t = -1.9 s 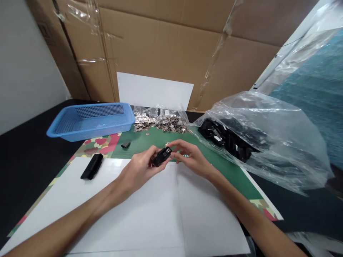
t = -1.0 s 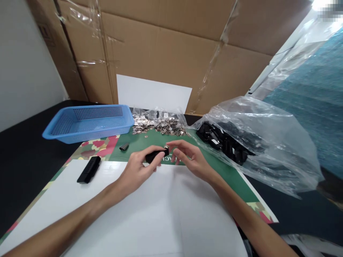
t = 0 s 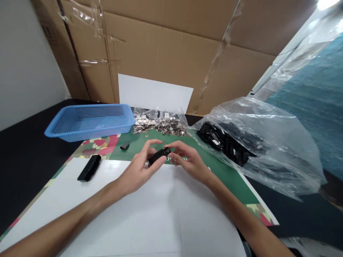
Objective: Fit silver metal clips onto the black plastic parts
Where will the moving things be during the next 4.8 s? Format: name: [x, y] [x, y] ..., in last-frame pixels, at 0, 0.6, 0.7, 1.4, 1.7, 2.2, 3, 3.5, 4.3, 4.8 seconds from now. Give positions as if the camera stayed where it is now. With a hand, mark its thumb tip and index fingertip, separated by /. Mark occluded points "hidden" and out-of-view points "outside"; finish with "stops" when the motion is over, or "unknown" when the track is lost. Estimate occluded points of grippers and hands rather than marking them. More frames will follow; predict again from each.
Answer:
black plastic part: [159, 155] [155, 156] [155, 156] [155, 157] [158, 156] [157, 152] [155, 155] [149, 152] [153, 151] [158, 154]
left hand: [163, 156]/[163, 146] [166, 153]/[164, 159] [165, 154]/[164, 160] [164, 155]/[159, 163] [166, 157]/[163, 154] [163, 151]/[162, 153] [165, 154]/[162, 159] [152, 152]/[152, 148] [156, 152]/[158, 148] [163, 156]/[159, 143]
right hand: [170, 155]/[165, 149] [168, 159]/[162, 152] [167, 159]/[161, 153] [165, 161]/[161, 154] [168, 154]/[165, 151] [171, 154]/[163, 147] [172, 157]/[164, 151] [165, 158]/[161, 146] [164, 161]/[159, 154] [167, 157]/[163, 149]

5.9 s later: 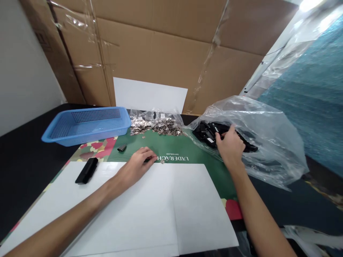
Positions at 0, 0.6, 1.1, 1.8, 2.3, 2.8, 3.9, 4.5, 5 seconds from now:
black plastic part: hidden hidden hidden hidden [208, 137] [208, 137] [155, 161] [156, 169] [155, 169]
black plastic part: [86, 171] [86, 171] [86, 171] [89, 177] [105, 175] [116, 172] [126, 156] stops
left hand: [157, 157]/[157, 161] [153, 154]/[154, 153] [155, 155]/[154, 153] [107, 153]/[101, 150] [121, 152]/[117, 147] [128, 152]/[125, 156] [157, 158]/[154, 152] [161, 168]/[159, 164] [159, 163]/[162, 162]
right hand: [218, 133]/[228, 127] [162, 176]/[169, 167] [163, 178]/[169, 166] [200, 144]/[205, 141] [205, 136]/[206, 139] [208, 136]/[206, 136] [160, 155]/[158, 156] [141, 139]/[145, 137] [147, 147]/[149, 142]

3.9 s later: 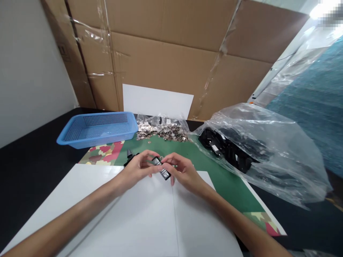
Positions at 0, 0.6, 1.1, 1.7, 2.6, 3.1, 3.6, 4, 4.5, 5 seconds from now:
black plastic part: [161, 168] [162, 176] [161, 176] [161, 179] [159, 172] [154, 163] [157, 164] [158, 167] [161, 168] [157, 170]
small silver metal clip: hidden hidden hidden hidden hidden hidden [171, 163] [168, 155] [163, 157] [163, 160]
left hand: [163, 165]/[160, 158] [167, 175]/[165, 171] [165, 170]/[167, 169] [168, 173]/[167, 171] [166, 168]/[165, 162] [159, 158]/[156, 156] [160, 158]/[163, 162] [163, 163]/[162, 162] stops
right hand: [166, 162]/[164, 163] [147, 144]/[151, 142] [152, 152]/[154, 147] [156, 158]/[159, 151] [166, 155]/[165, 153] [172, 155]/[169, 156] [171, 162]/[171, 161] [170, 155]/[170, 155] [167, 157]/[167, 159] [165, 162]/[163, 160]

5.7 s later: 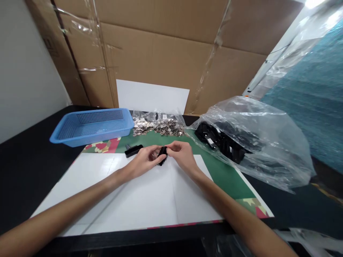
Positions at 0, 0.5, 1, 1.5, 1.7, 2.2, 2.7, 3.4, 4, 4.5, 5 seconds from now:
black plastic part: [162, 155] [161, 156] [160, 160] [159, 159] [159, 161] [160, 162] [153, 152] [154, 157] [154, 155] [154, 155] [152, 148]
small silver metal clip: [166, 148] [166, 151] [165, 153] [165, 153] [165, 153] [165, 155] hidden hidden hidden hidden hidden
left hand: [166, 155]/[165, 151] [165, 156]/[164, 156] [166, 159]/[162, 162] [164, 151]/[162, 162] [165, 152]/[162, 164] [163, 155]/[162, 166] [156, 144]/[158, 149] [161, 159]/[165, 148] [162, 158]/[165, 147] [161, 156]/[164, 149] [161, 145]/[162, 146]
right hand: [168, 150]/[165, 149] [168, 152]/[164, 151] [168, 155]/[164, 154] [165, 155]/[163, 154] [165, 157]/[164, 156] [165, 156]/[165, 157] [165, 155]/[158, 146] [167, 155]/[163, 146] [167, 155]/[163, 144] [166, 154]/[162, 144] [167, 152]/[160, 144]

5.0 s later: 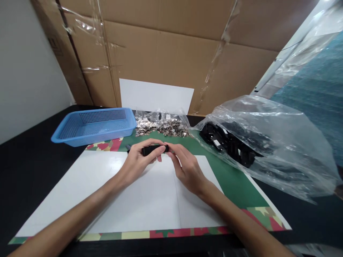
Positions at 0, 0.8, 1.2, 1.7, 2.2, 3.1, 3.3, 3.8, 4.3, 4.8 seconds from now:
black plastic part: [155, 150] [154, 154] [157, 154] [249, 135] hidden hidden hidden hidden hidden hidden
black plastic part: hidden hidden hidden hidden hidden [241, 160] [241, 159] [180, 170] [195, 174] [253, 152]
black plastic part: [136, 150] [136, 150] [136, 150] [136, 150] [136, 150] [136, 150] [136, 150] [136, 150] [136, 150] [138, 142]
left hand: [165, 147]/[166, 148] [163, 158]/[157, 148] [166, 157]/[157, 142] [168, 172]/[172, 164] [167, 171]/[169, 167] [168, 172]/[167, 171] [168, 172]/[167, 173] [176, 178]/[175, 154] [170, 165]/[169, 156] [149, 150]/[148, 144]
right hand: [171, 154]/[163, 145] [166, 157]/[165, 149] [168, 159]/[163, 152] [245, 124]/[242, 126] [240, 147]/[253, 143] [247, 161]/[242, 156] [240, 162]/[243, 160] [189, 167]/[186, 165] [197, 171]/[191, 170] [247, 134]/[248, 135]

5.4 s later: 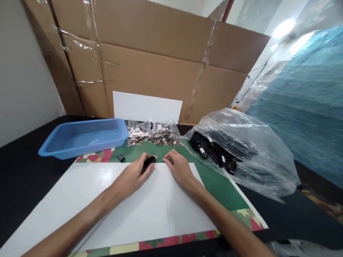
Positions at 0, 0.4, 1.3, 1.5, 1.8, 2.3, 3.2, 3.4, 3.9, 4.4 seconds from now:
left hand: [153, 164]/[151, 162] [156, 169]/[152, 167] [157, 168]/[156, 159] [157, 168]/[157, 160] [155, 170]/[159, 161] [155, 167]/[159, 164] [154, 162]/[150, 164] [153, 158]/[150, 161] stops
right hand: [165, 158]/[165, 160] [162, 161]/[159, 158] [170, 158]/[164, 153] [168, 163]/[162, 164] [167, 169]/[161, 172] [168, 168]/[163, 172] [161, 167]/[165, 166] [159, 169]/[164, 167] [159, 172]/[163, 168] [161, 173]/[165, 169]

